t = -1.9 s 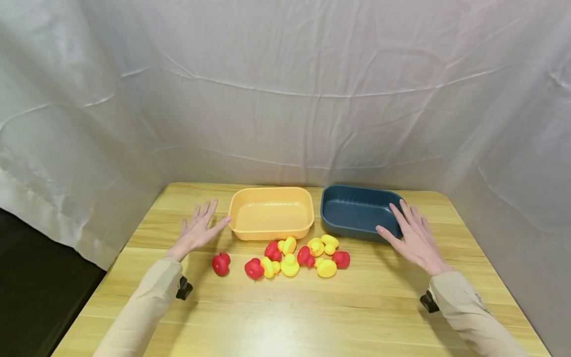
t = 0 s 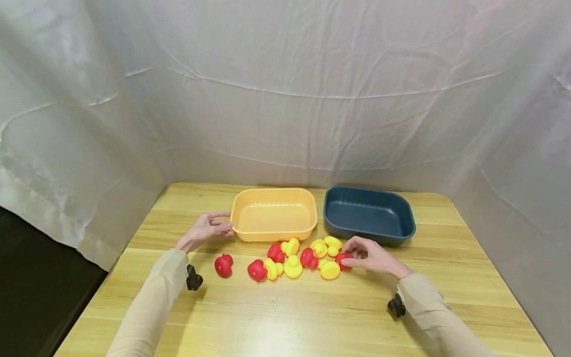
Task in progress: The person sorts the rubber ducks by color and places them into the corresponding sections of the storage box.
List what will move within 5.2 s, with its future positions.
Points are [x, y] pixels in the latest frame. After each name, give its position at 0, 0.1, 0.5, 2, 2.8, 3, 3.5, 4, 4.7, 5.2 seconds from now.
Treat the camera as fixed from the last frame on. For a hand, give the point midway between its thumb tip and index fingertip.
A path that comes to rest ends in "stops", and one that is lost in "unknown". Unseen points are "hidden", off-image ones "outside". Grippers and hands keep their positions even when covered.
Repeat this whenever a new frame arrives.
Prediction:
red rubber duck: [344, 261] [344, 261] [344, 261] [335, 244] [309, 226] [301, 222] [283, 215] [270, 215] [262, 227] [262, 227]
right hand: [345, 257] [345, 257] [345, 258] [339, 242] [313, 224] [304, 221] [285, 214] [270, 214] [266, 211] [285, 216]

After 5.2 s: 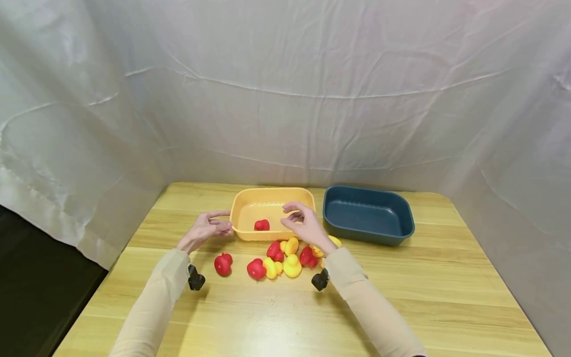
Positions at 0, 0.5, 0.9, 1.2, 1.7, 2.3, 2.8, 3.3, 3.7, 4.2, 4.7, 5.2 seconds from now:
red rubber duck: [308, 257] [308, 257] [308, 257] [307, 257] [308, 256] [307, 258] [307, 258] [308, 256] [306, 249] [306, 242] [303, 237] [301, 228]
right hand: [284, 216] [306, 240] [309, 249] [308, 252] [308, 255] [304, 256] [303, 257] [304, 254] [304, 248] [305, 243] [303, 237] [300, 228]

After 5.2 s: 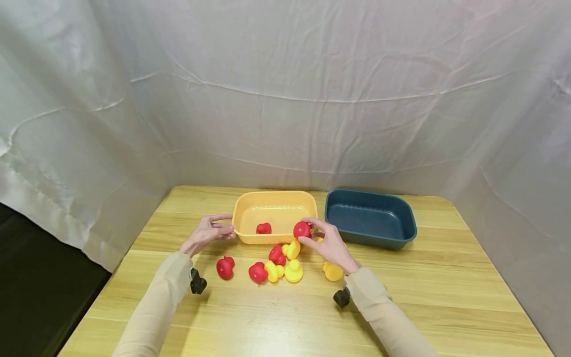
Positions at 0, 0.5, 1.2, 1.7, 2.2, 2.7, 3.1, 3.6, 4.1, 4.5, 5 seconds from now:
red rubber duck: [302, 231] [299, 220] [292, 211] [288, 213] [284, 227] stops
right hand: [301, 231] [299, 219] [291, 210] [288, 211] [289, 212] [288, 217] [287, 225] [285, 238] [281, 250] [278, 254] [279, 256]

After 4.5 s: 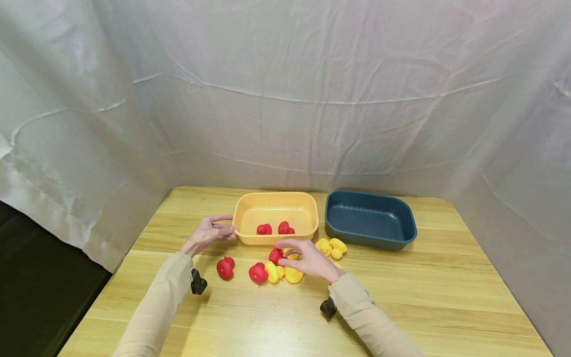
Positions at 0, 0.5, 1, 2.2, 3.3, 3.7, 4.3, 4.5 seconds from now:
red rubber duck: [276, 256] [277, 258] [279, 260] [276, 261] [268, 243] [267, 235] [269, 216] [269, 213]
right hand: [278, 255] [279, 257] [277, 254] [271, 257] [267, 243] [267, 234] [270, 215] [269, 212]

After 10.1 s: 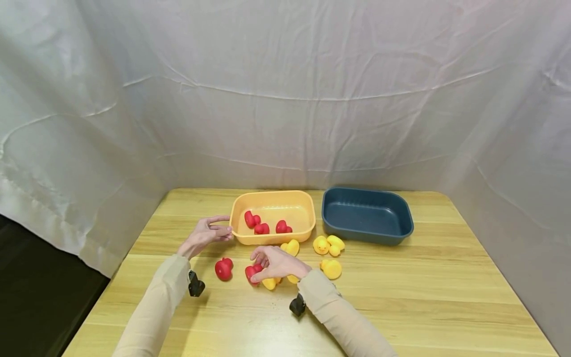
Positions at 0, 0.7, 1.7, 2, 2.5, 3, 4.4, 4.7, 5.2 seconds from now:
red rubber duck: [253, 274] [250, 265] [248, 246] [250, 239] [255, 225] [260, 216] [268, 210] [268, 216] [268, 216]
right hand: [254, 270] [253, 261] [252, 243] [253, 236] [258, 221] [262, 213] [270, 206] [272, 206] [270, 211]

